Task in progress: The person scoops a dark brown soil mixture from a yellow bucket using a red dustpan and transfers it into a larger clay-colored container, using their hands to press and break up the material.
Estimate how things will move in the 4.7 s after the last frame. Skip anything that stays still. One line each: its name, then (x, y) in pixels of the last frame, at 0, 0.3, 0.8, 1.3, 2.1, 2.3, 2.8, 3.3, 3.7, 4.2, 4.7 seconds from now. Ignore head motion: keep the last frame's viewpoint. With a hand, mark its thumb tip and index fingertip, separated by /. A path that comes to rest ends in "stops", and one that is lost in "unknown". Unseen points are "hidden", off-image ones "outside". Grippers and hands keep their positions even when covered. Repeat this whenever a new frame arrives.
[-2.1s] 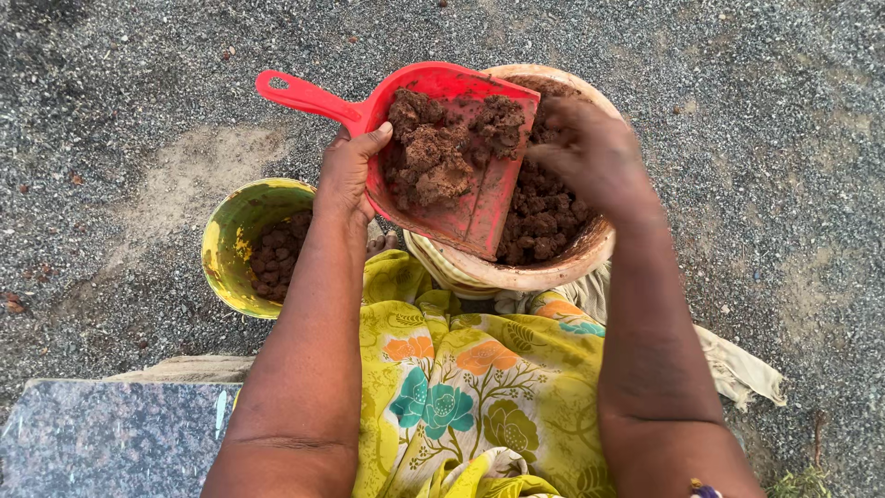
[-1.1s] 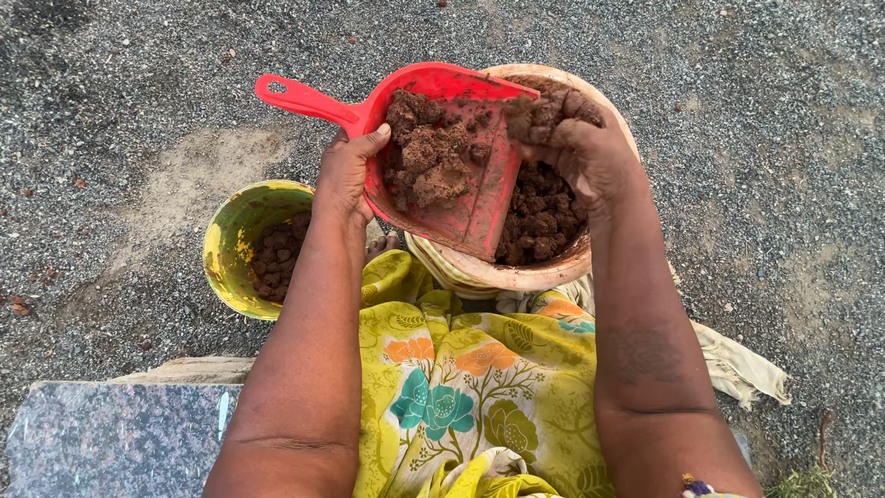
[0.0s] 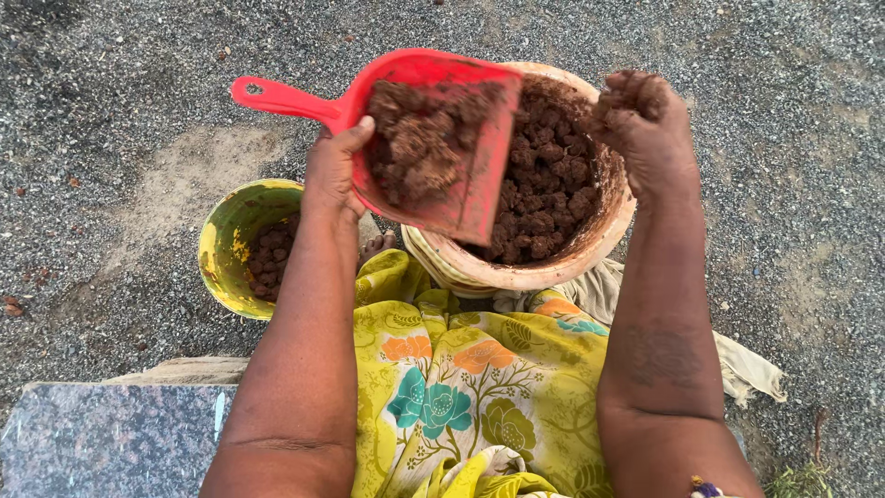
red plastic dustpan: (422, 141) (383, 113) (420, 137) (429, 143) (403, 120) (427, 131) (439, 142) (437, 143) (442, 139) (447, 144) (470, 146)
clump of dark brown soil: (419, 138) (377, 119) (415, 140) (416, 146) (394, 128) (416, 134) (426, 145) (419, 145) (421, 143) (429, 144) (443, 154)
left hand: (371, 121)/(369, 102) (329, 110)/(320, 85) (365, 115)/(368, 96) (373, 124)/(364, 105) (347, 114)/(336, 90) (368, 114)/(368, 97) (382, 125)/(370, 98) (377, 123)/(369, 102) (381, 118)/(368, 95) (392, 112)/(386, 89) (411, 123)/(406, 105)
right hand: (604, 107)/(612, 83) (572, 112)/(576, 70) (502, 121)/(499, 80) (503, 109)/(501, 87) (557, 124)/(541, 102) (533, 113)/(527, 92) (484, 168)/(459, 111) (571, 187)/(532, 178) (484, 125)/(463, 82) (533, 135)/(542, 136) (475, 111)/(418, 88)

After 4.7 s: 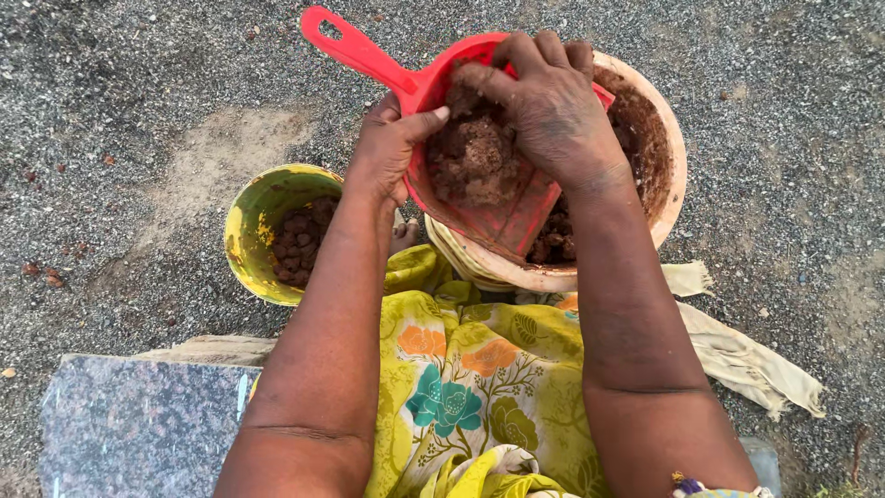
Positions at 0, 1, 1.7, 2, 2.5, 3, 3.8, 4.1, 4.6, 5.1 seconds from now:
red plastic dustpan: (501, 138) (489, 135) (431, 103) (432, 99) (463, 111) (480, 116) (486, 116) (417, 83) (385, 74) (447, 86)
clump of dark brown soil: (473, 145) (470, 153) (422, 129) (424, 125) (452, 136) (467, 142) (474, 135) (416, 99) (391, 92) (444, 108)
left hand: (442, 113)/(438, 94) (428, 111)/(420, 88) (374, 95)/(368, 71) (373, 97)/(358, 73) (405, 104)/(393, 78) (423, 107)/(410, 83) (432, 106)/(421, 81) (366, 89)/(348, 55) (327, 88)/(307, 61) (392, 91)/(370, 56)
right hand: (509, 103)/(453, 77) (536, 159)/(536, 102) (614, 127)/(610, 123) (610, 142)/(623, 114) (605, 136)/(616, 125) (573, 127)/(592, 88) (565, 92)/(557, 80) (610, 94)/(616, 57) (541, 128)/(543, 91) (534, 133)/(544, 86)

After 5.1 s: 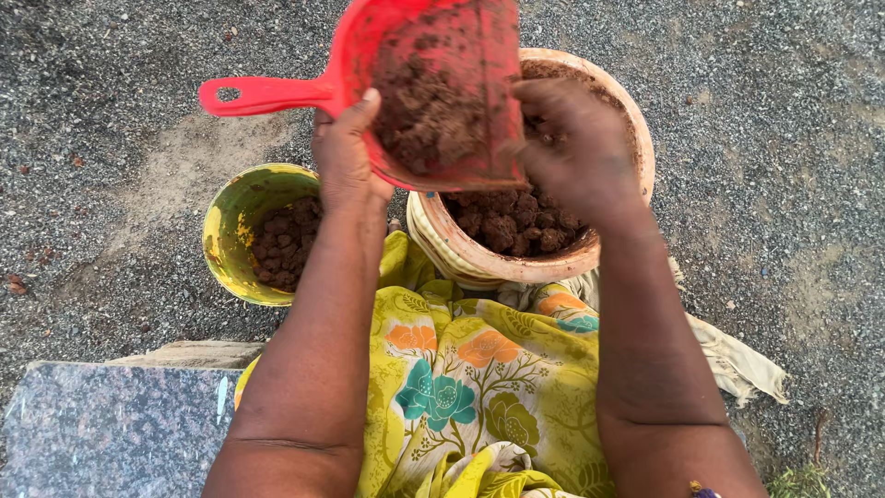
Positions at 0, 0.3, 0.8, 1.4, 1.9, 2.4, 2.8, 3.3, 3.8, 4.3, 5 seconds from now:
red plastic dustpan: (429, 89) (463, 93) (464, 95) (370, 71) (448, 87) (471, 98) (420, 88) (431, 91) (483, 107) (490, 109) (380, 75)
clump of dark brown soil: (426, 111) (453, 127) (455, 118) (365, 83) (441, 112) (458, 126) (412, 108) (421, 114) (463, 134) (472, 132) (373, 92)
left hand: (373, 93)/(351, 58) (404, 104)/(380, 77) (402, 102)/(384, 77) (307, 84)/(295, 56) (393, 96)/(371, 64) (414, 105)/(396, 79) (368, 96)/(346, 67) (375, 98)/(354, 70) (427, 112)/(412, 87) (430, 114)/(411, 89) (321, 87)/(294, 61)
right hand: (515, 134)/(523, 89) (467, 175)/(473, 107) (533, 109)/(543, 78) (517, 126)/(507, 105) (508, 134)/(511, 95) (498, 163)/(507, 114) (542, 138)/(541, 119) (544, 163)/(544, 149) (484, 179)/(471, 128) (511, 140)/(525, 130) (551, 162)/(543, 148)

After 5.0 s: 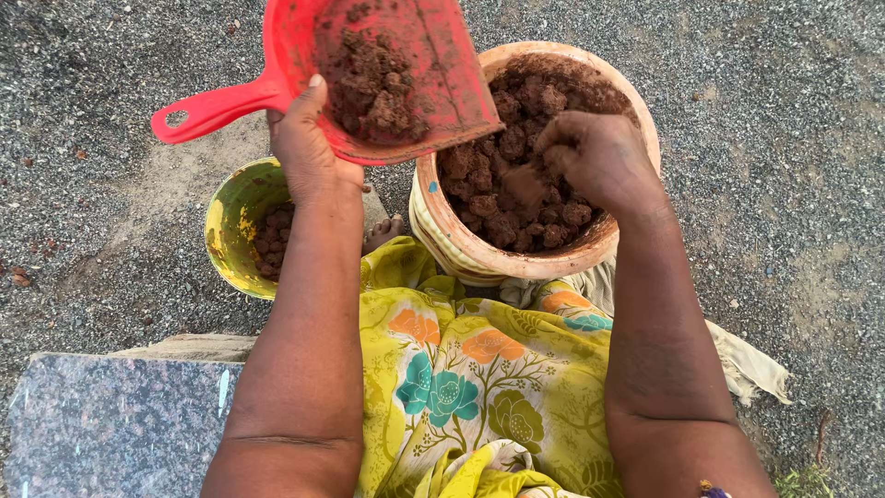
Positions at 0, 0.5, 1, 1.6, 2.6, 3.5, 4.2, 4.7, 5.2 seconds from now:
red plastic dustpan: (378, 69) (397, 73) (361, 67) (401, 76) (479, 94) (401, 76) (501, 105) (502, 105) (442, 88)
clump of dark brown soil: (371, 87) (389, 94) (356, 81) (395, 95) (467, 110) (397, 95) (480, 134) (505, 126) (453, 103)
left hand: (318, 82)/(291, 55) (342, 85)/(314, 58) (300, 81)/(276, 57) (340, 82)/(316, 54) (424, 99)/(402, 72) (347, 85)/(319, 62) (447, 110)/(430, 86) (441, 109)/(425, 85) (392, 94)/(368, 70)
right hand: (551, 158)/(543, 144) (509, 197)/(513, 163) (551, 88)/(537, 88) (538, 145)/(524, 115) (523, 131)/(528, 120) (544, 171)/(530, 165) (502, 168)/(486, 97) (519, 128)/(530, 106) (630, 97)/(641, 68)

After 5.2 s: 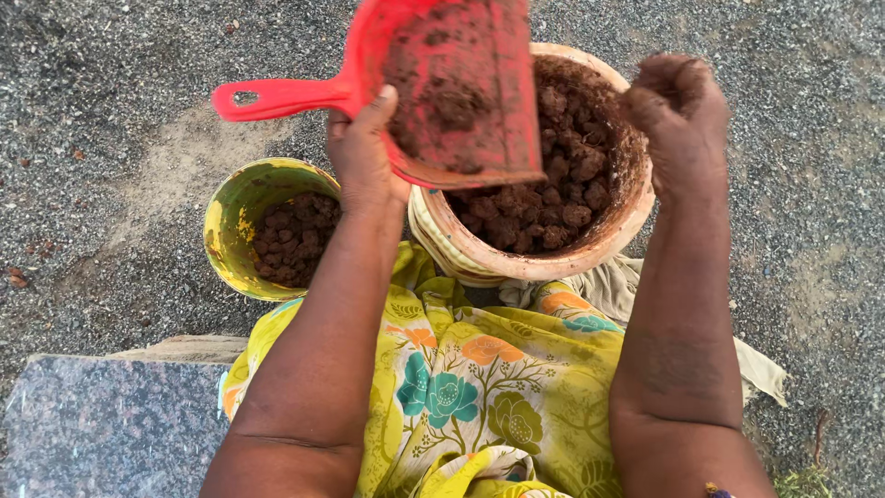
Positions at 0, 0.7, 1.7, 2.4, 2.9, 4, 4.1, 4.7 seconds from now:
red plastic dustpan: (442, 89) (496, 105) (495, 96) (537, 95) (546, 84) (538, 76) (528, 75) (535, 85)
clump of dark brown soil: (454, 104) (491, 133) hidden hidden hidden hidden hidden hidden
left hand: (393, 94)/(369, 70) (436, 108)/(419, 83) (428, 98)/(405, 74) (523, 131)/(505, 74) (502, 111)/(478, 57) (490, 101)/(473, 55) (478, 89)/(457, 49) (503, 102)/(466, 45)
right hand: (630, 101)/(642, 72) (497, 169)/(483, 112) (589, 69)/(582, 53) (611, 53)/(625, 5) (482, 137)/(478, 97) (483, 179)/(477, 153) (503, 191)/(488, 167) (601, 68)/(610, 59)

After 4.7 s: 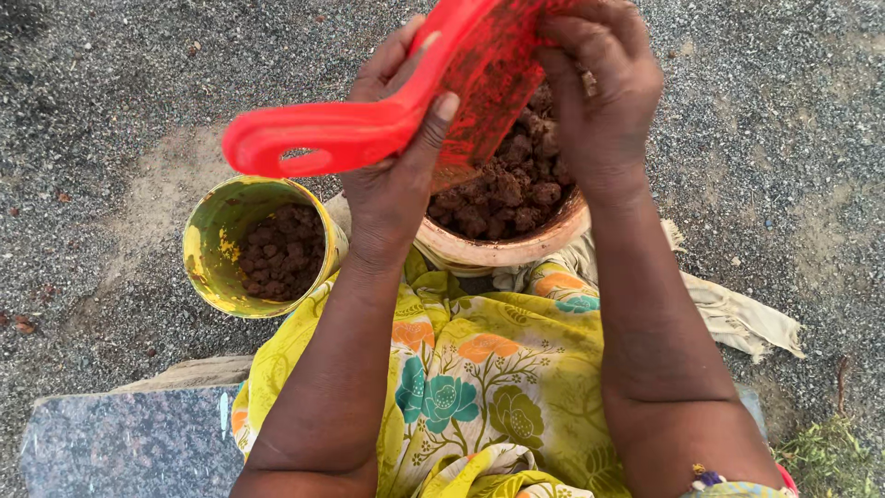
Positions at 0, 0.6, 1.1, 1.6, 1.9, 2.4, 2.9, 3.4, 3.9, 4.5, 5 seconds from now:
red plastic dustpan: (477, 76) (457, 63) (404, 70) (399, 68) (389, 69) (394, 71) (399, 70) (408, 75) (386, 79) (461, 83) (402, 74)
left hand: (447, 98)/(402, 44) (431, 96)/(376, 39) (358, 76)/(323, 43) (353, 70)/(329, 47) (343, 68)/(315, 43) (341, 67)/(333, 57) (338, 63)/(328, 49) (347, 63)/(340, 49) (276, 75)/(276, 57) (374, 73)/(394, 70) (274, 58)/(290, 34)
right hand: (546, 50)/(551, 40) (495, 150)/(503, 135) (531, 168)/(514, 157) (516, 124)/(524, 102) (516, 121)/(497, 93) (519, 119)/(490, 76) (514, 113)/(513, 73) (531, 96)/(519, 87) (512, 130)/(519, 122) (532, 151)/(519, 112) (545, 144)/(552, 119)

